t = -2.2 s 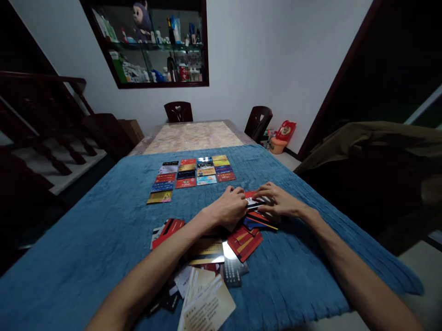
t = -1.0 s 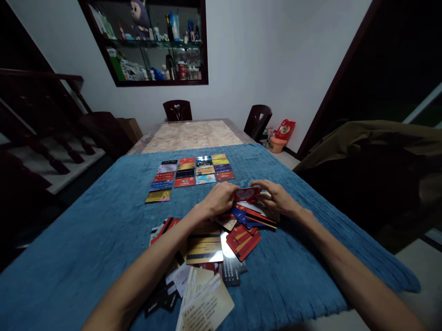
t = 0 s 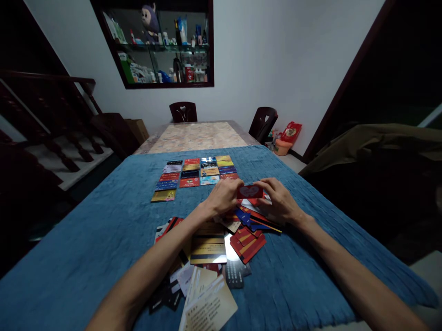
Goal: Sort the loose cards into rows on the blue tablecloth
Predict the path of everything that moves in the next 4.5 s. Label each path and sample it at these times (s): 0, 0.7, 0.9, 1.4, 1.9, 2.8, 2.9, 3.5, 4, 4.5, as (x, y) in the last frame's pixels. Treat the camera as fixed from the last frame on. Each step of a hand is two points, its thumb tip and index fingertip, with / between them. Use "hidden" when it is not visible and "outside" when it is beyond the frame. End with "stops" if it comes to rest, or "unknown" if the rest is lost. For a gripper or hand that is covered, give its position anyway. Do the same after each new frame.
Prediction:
red card with white heart: (250, 191) (241, 189) (234, 191) (206, 193) (190, 190) (184, 195) (184, 194) (183, 194) (183, 194) (179, 196)
left hand: (239, 195)/(243, 189) (227, 189)/(237, 184) (224, 193)/(232, 184) (200, 203)/(207, 185) (186, 196)/(193, 184) (181, 201)/(184, 197) (180, 201)/(184, 197) (179, 199)/(183, 200) (180, 199)/(184, 201) (187, 199)/(193, 198)
right hand: (257, 197)/(252, 186) (252, 195)/(246, 180) (244, 198)/(240, 180) (219, 199)/(214, 184) (203, 196)/(199, 182) (196, 199)/(196, 195) (196, 199)/(196, 194) (196, 199)/(196, 194) (197, 197)/(195, 194) (197, 191)/(193, 191)

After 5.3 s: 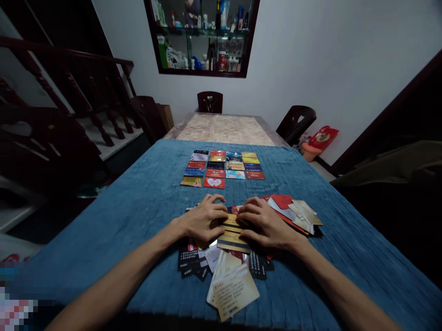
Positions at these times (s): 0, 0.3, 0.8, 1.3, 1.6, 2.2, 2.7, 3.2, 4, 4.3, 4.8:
gold card with magnetic stripe: (233, 223) (233, 223) (231, 221) (233, 207) (233, 206) (232, 205) (231, 204) (231, 202) (227, 176) (220, 164) (216, 156)
left hand: (223, 231)/(227, 226) (224, 231)/(230, 223) (225, 223)/(227, 220) (222, 206)/(227, 207) (220, 205)/(228, 202) (217, 204)/(227, 201) (218, 204)/(226, 201) (217, 202)/(228, 191) (216, 183)/(223, 169) (212, 170)/(218, 160) (210, 161)/(212, 156)
right hand: (240, 234)/(236, 225) (240, 236)/(236, 225) (239, 228)/(235, 221) (246, 211)/(236, 202) (247, 210)/(237, 200) (244, 210)/(235, 201) (243, 209)/(237, 197) (244, 209)/(238, 193) (235, 184)/(231, 172) (227, 173)/(227, 165) (222, 161)/(222, 157)

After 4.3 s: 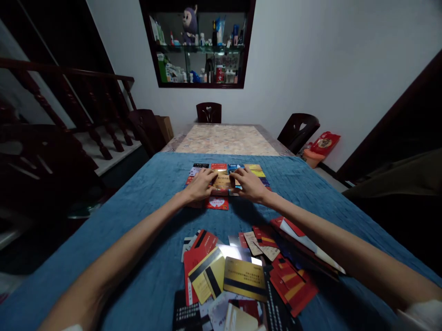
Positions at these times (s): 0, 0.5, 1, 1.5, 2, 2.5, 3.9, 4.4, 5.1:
gold card with magnetic stripe: (222, 180) (218, 170) (218, 171) stops
silver-white card: hidden hidden hidden hidden hidden hidden (290, 232) (284, 236) (272, 241)
left hand: (214, 188)/(220, 176) (211, 176)/(214, 169) (212, 176)/(214, 173) (212, 176)/(215, 173) (211, 175)/(215, 172) (216, 190)/(221, 186) (288, 248)/(288, 238) (275, 249)/(273, 244) (261, 244)/(264, 237)
right hand: (231, 190)/(230, 181) (225, 176)/(224, 170) (226, 177)/(224, 173) (226, 176)/(224, 174) (226, 175)/(225, 170) (234, 183)/(230, 180) (292, 222)/(284, 218) (286, 224)/(279, 221) (280, 231)/(272, 226)

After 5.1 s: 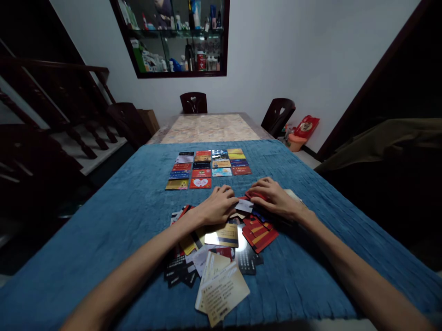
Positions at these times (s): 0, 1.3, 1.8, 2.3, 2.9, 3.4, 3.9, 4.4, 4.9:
silver-white card: (244, 206) (234, 197) (234, 194) (234, 193) (235, 189) (226, 178) stops
left hand: (236, 211)/(239, 206) (221, 197)/(232, 193) (219, 194)/(229, 189) (222, 194)/(229, 180) (221, 195)/(228, 180) (217, 185)/(219, 178) (215, 187)/(217, 182) (216, 186)/(217, 184) (215, 186)/(218, 187)
right hand: (250, 198)/(245, 196) (247, 197)/(238, 189) (242, 199)/(239, 187) (246, 196)/(239, 184) (240, 195)/(236, 181) (234, 185)/(230, 173) (231, 187)/(229, 180) stops

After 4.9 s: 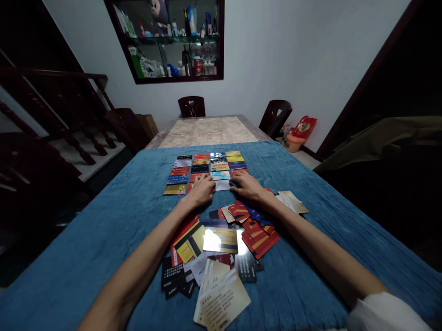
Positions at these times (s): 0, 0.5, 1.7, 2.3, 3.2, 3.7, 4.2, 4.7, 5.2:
red card with round emblem: hidden hidden (255, 199) (254, 198) (252, 197) (250, 196) (250, 194) (249, 191) (248, 189)
left hand: (214, 190)/(217, 190) (222, 189)/(223, 188) (248, 209)/(250, 205) (248, 207)/(248, 208) (240, 194)/(244, 198) (237, 193)/(243, 196) (234, 195)/(244, 188) (233, 193)/(242, 187) (233, 192)/(242, 184)
right hand: (231, 188)/(229, 183) (244, 178)/(239, 176) (259, 206)/(257, 208) (258, 205)/(256, 207) (265, 195)/(258, 196) (266, 193)/(256, 190) (264, 193)/(257, 188) (258, 196)/(253, 186) (258, 196)/(254, 183)

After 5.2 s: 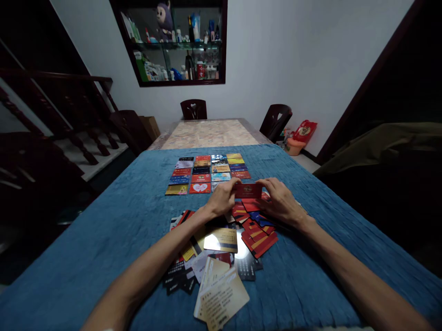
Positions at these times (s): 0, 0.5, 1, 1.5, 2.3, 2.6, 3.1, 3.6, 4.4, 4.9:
red card with round emblem: (249, 190) (249, 189) (239, 188) (211, 173) (200, 177) stops
left hand: (233, 193)/(243, 185) (236, 195)/(243, 183) (228, 194)/(237, 182) (200, 178)/(209, 167) (192, 182)/(197, 178) (192, 182)/(197, 181) (193, 182)/(197, 183) (195, 180)/(198, 181) (211, 185)/(217, 183) (240, 213)/(243, 215)
right hand: (258, 197)/(254, 184) (257, 197)/(255, 183) (248, 195)/(246, 183) (218, 180)/(217, 167) (207, 182)/(207, 176) (207, 182)/(208, 179) (208, 181)/(208, 179) (209, 176)/(208, 174) (232, 192)/(229, 191) (242, 199)/(239, 200)

